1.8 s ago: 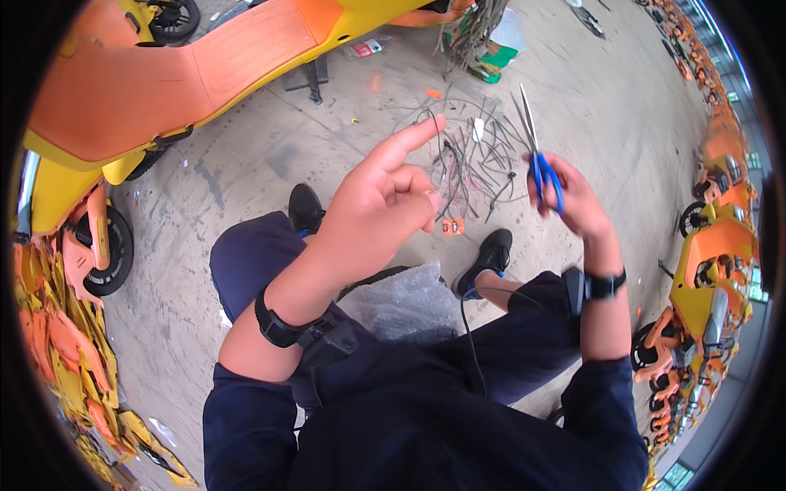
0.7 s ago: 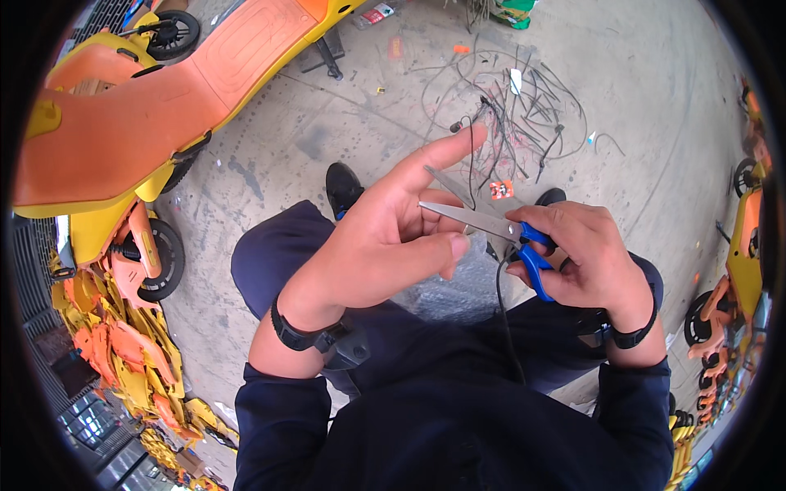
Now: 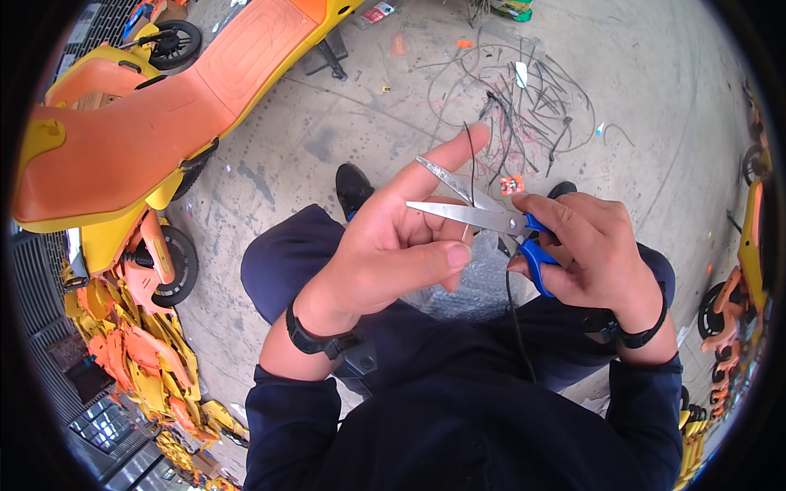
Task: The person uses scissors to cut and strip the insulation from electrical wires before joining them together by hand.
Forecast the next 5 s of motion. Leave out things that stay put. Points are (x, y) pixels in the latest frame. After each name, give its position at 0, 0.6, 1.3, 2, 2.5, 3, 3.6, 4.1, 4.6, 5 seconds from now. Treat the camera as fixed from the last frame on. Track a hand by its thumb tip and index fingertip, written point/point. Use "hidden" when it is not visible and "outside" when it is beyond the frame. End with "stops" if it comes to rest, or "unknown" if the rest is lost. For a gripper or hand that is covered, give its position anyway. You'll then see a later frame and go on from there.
blue-handled scissors: (512, 223) (519, 222) (516, 211) (515, 216) (510, 224) (510, 223) (526, 189) (511, 220) stops
thin black wire with connector: (473, 166) (492, 181) (489, 187) (481, 198) (480, 183) (478, 187) (485, 193) (469, 181) (475, 191) (477, 186)
left hand: (464, 255)/(472, 138) (478, 252)/(470, 144) (485, 229)/(493, 221) (470, 230)/(477, 228) (468, 224)/(474, 213) (465, 228)/(466, 215) (469, 232)/(472, 226) (461, 227)/(466, 211) (457, 221)/(462, 213) (461, 229)/(464, 216)
right hand: (527, 258)/(527, 200) (526, 275)/(526, 216) (520, 260)/(525, 204) (521, 276)/(524, 217) (520, 274)/(525, 218) (526, 266)/(528, 209) (531, 245)/(538, 187) (525, 264)/(526, 212) stops

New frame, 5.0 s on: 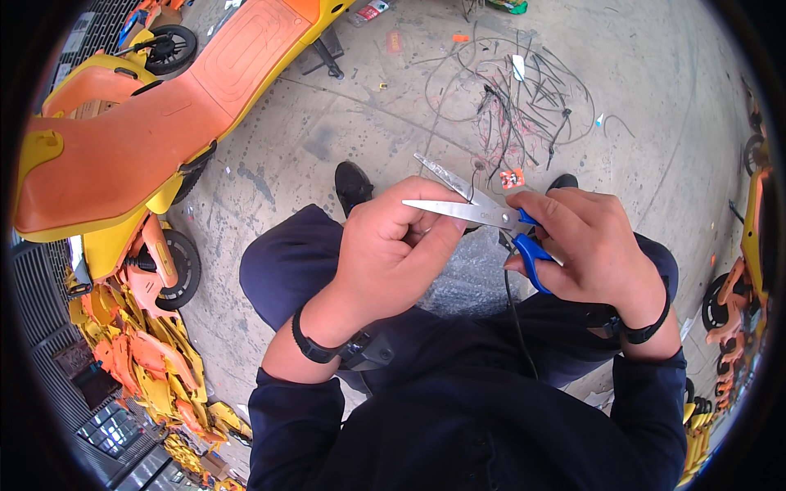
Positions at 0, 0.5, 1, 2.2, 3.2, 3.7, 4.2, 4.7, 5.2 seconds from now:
blue-handled scissors: (505, 217) (505, 216) (527, 186) (506, 218) (531, 234) (536, 234) (530, 123) (516, 142) (518, 142)
thin black wire with connector: (473, 180) (465, 171) (484, 183) (463, 173) (487, 206) (449, 179) (436, 161) (386, 163) (421, 138)
left hand: (458, 225)/(461, 212) (457, 221)/(458, 213) (464, 222)/(466, 214) (457, 215)/(453, 209) (461, 245)/(469, 233) (440, 213)/(446, 199) (424, 220)/(425, 202) (391, 199)/(376, 194) (418, 185)/(422, 162)
right hand: (521, 259)/(523, 204) (524, 256)/(524, 198) (532, 248)/(536, 187) (514, 269)/(517, 213) (560, 328)/(510, 270) (560, 286)/(542, 204) (524, 131)/(538, 132) (512, 155)/(522, 155) (510, 162)/(521, 161)

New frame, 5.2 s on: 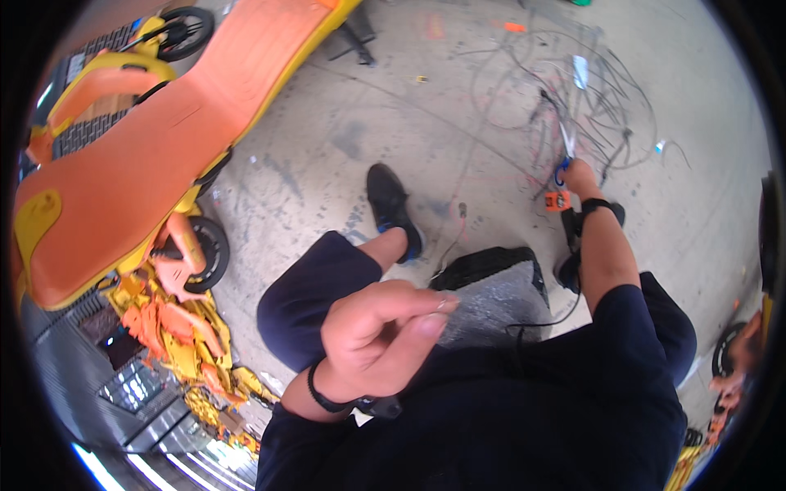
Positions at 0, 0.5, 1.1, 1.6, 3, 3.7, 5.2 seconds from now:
blue-handled scissors: (567, 152) (561, 179) stops
thin black wire with connector: (450, 252) (471, 279) (500, 371) (505, 372) (494, 367) (494, 340) (480, 377)
left hand: (436, 315)/(444, 297) (446, 329)/(452, 313) (482, 378)/(486, 372) (488, 376)/(489, 374) (476, 387)/(482, 381) (480, 377)/(480, 374) (470, 400)/(482, 394)
right hand: (556, 172)/(568, 171) (546, 81)/(544, 96) (525, 370)/(503, 359) (527, 370)/(521, 380) (514, 381)/(498, 371) (511, 373)/(496, 369) (499, 412)/(483, 374)

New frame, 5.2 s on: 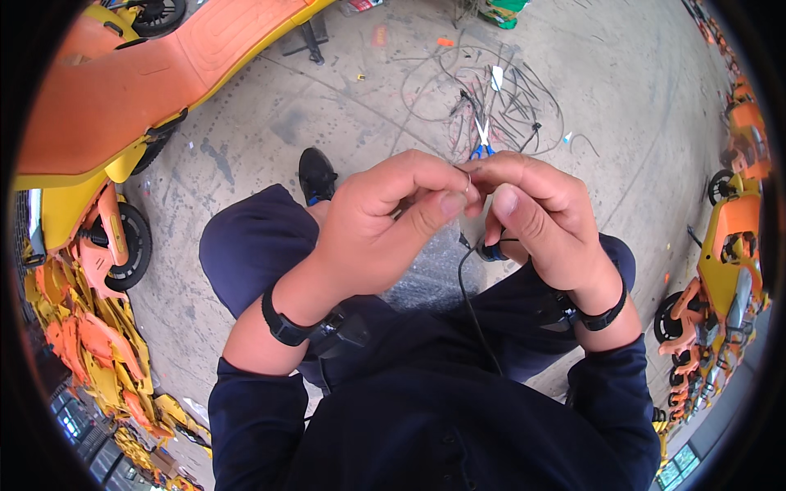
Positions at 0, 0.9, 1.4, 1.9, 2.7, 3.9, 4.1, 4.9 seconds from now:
thin black wire with connector: (465, 173) (451, 170) (448, 164) (472, 186) (459, 187) (467, 236) (471, 233) (493, 206)
left hand: (461, 208)/(469, 204) (458, 213)/(466, 195) (450, 213)/(452, 187) (447, 193)/(451, 182) (482, 240)/(445, 211) (445, 195)/(431, 285) (443, 191)/(422, 289) (460, 202)/(471, 177)
right hand: (494, 207)/(465, 180) (477, 201)/(462, 178) (478, 173)/(469, 166) (500, 191)/(485, 186) (478, 225)/(472, 218) (491, 241)/(467, 252) (500, 238)/(474, 252) (527, 213)/(513, 250)

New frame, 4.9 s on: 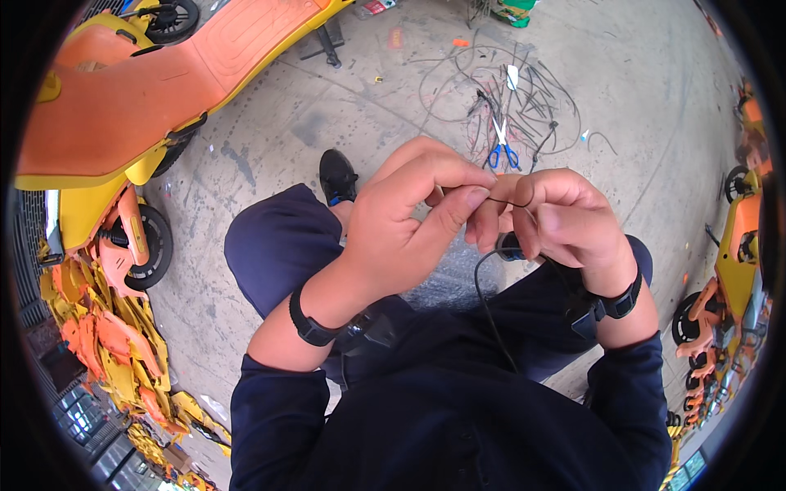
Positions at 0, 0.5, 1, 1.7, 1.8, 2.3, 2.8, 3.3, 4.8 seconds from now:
thin black wire with connector: (508, 203) (509, 197) (490, 196) (482, 237) (485, 239) (492, 224) (504, 211) (492, 221) (486, 205)
left hand: (476, 199)/(487, 175) (478, 206)/(481, 190) (500, 225)/(461, 203) (473, 212)/(460, 247) (470, 210)/(462, 248) (459, 196)/(487, 196) (482, 226)/(488, 204) (458, 219)/(477, 203) (468, 204)/(474, 191)
right hand: (540, 209)/(528, 245) (522, 209)/(511, 231) (497, 212)/(485, 215) (496, 246)/(481, 264) (501, 249)/(485, 268) (519, 245)/(505, 265) (527, 225)/(511, 236) (516, 233)/(491, 237) (507, 219)/(497, 203)

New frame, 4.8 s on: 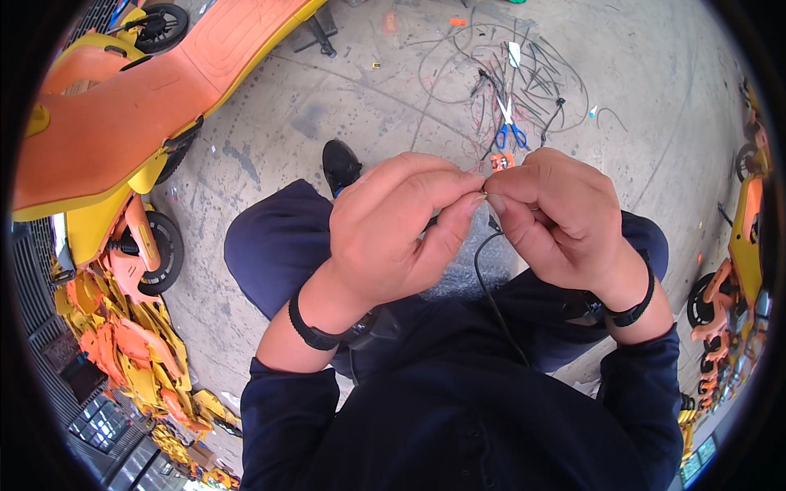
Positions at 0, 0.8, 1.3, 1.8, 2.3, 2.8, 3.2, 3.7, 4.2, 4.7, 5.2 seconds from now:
thin black wire with connector: (485, 196) (494, 190) (494, 194) (486, 187) (488, 200) (482, 189) (494, 201) (482, 183) (493, 202) (481, 176) (470, 168)
left hand: (466, 195)/(470, 182) (484, 197)/(487, 174) (471, 198)/(470, 188) (472, 193)/(467, 168) (472, 208)/(481, 191) (468, 206)/(475, 198) (476, 208)/(482, 193) (467, 204)/(476, 188) (477, 205)/(481, 189) (462, 183)/(471, 164) (451, 187)/(460, 171)
right hand: (509, 210)/(497, 193) (516, 198)/(506, 200) (509, 206)/(498, 212) (502, 220)/(482, 237) (512, 221)/(503, 217) (507, 229)/(500, 228) (517, 222)/(509, 223) (513, 220)/(507, 220) (515, 221)/(504, 228) (499, 194)/(493, 196) (497, 193)/(483, 180)

